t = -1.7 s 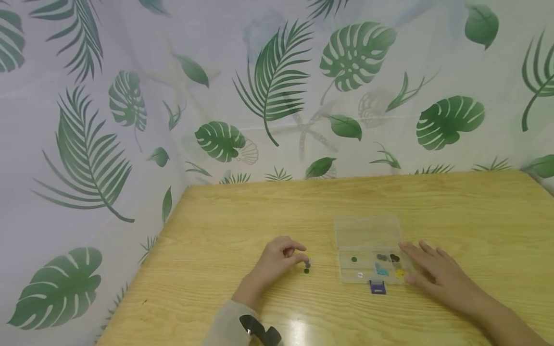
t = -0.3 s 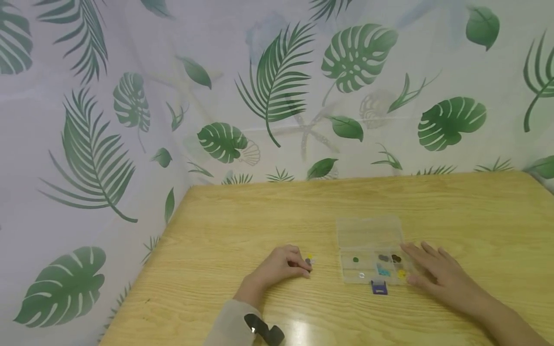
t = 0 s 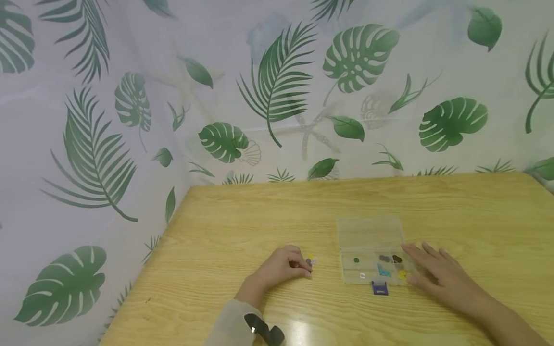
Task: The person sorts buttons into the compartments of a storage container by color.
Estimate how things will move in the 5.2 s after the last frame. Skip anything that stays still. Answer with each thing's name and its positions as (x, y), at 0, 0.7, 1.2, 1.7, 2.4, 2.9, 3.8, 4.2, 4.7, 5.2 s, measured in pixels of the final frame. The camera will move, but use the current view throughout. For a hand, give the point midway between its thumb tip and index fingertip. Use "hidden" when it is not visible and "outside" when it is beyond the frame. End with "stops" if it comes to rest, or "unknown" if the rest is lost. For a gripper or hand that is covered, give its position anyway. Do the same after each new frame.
left hand: (318, 265) (318, 263) (320, 255) (342, 251) (362, 245) (362, 245) (331, 240) (317, 242) (317, 254) (318, 259)

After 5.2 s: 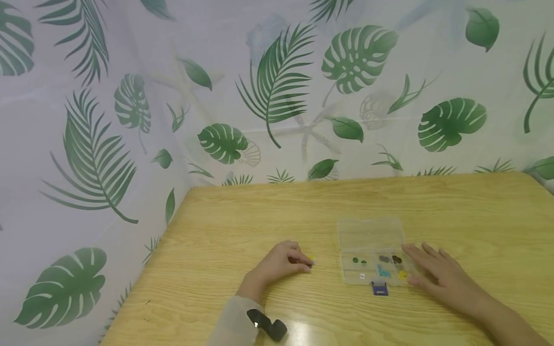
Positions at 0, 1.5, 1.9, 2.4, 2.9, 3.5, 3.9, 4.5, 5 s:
gray button: (310, 265) (310, 264) (309, 256) (327, 250) (360, 251) (386, 256) hidden hidden hidden
left hand: (318, 259) (317, 258) (315, 247) (330, 243) (360, 244) (385, 248) (384, 250) (361, 245) (332, 244)

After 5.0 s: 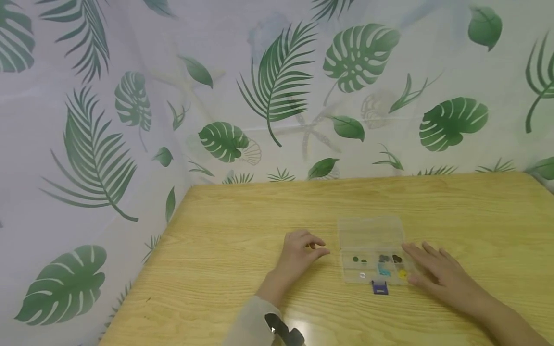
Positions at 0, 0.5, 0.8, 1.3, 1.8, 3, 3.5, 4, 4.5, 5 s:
gray button: (308, 259) (308, 259) (308, 259) (309, 259) (310, 259) (309, 259) (310, 252) (321, 248) (349, 248) (381, 250)
left hand: (332, 244) (312, 246) (314, 250) (317, 254) (317, 254) (316, 254) (316, 246) (325, 243) (351, 243) (381, 244)

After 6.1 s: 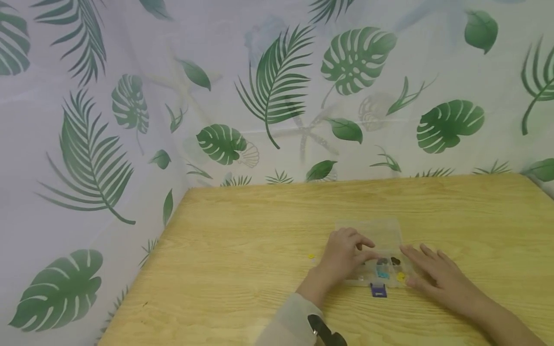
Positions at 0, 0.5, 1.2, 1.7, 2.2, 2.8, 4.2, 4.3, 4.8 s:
small white button: (315, 261) (315, 261) (315, 261) (315, 261) (318, 260) (316, 261) (319, 249) (323, 250) (343, 257)
left hand: (376, 246) (346, 239) (320, 245) (322, 253) (324, 254) (322, 254) (324, 243) (327, 244) (346, 251)

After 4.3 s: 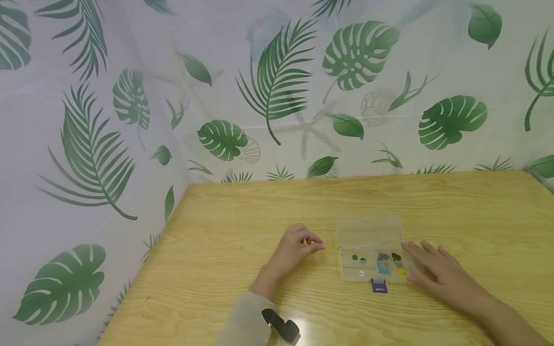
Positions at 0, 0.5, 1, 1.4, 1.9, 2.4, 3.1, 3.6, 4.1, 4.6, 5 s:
small white button: (324, 246) (344, 253) (361, 257) (360, 260) hidden hidden hidden hidden hidden hidden hidden
left hand: (328, 241) (346, 247) (361, 250) (360, 253) (357, 252) (341, 243) (322, 236) (318, 243) stops

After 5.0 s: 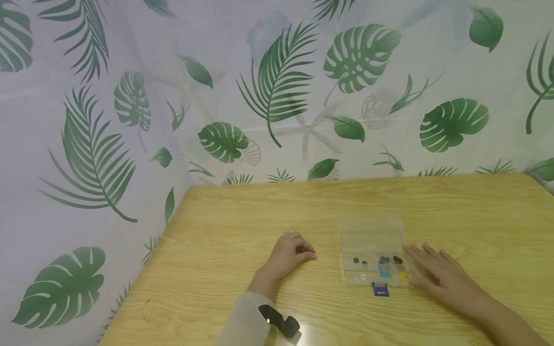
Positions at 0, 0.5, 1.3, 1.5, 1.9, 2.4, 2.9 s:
small yellow button: (315, 255) (314, 249) (331, 243) (345, 247) (373, 253) (407, 265) (407, 270)
left hand: (321, 248) (320, 244) (334, 239) (346, 241) (373, 248) (404, 258) (405, 260)

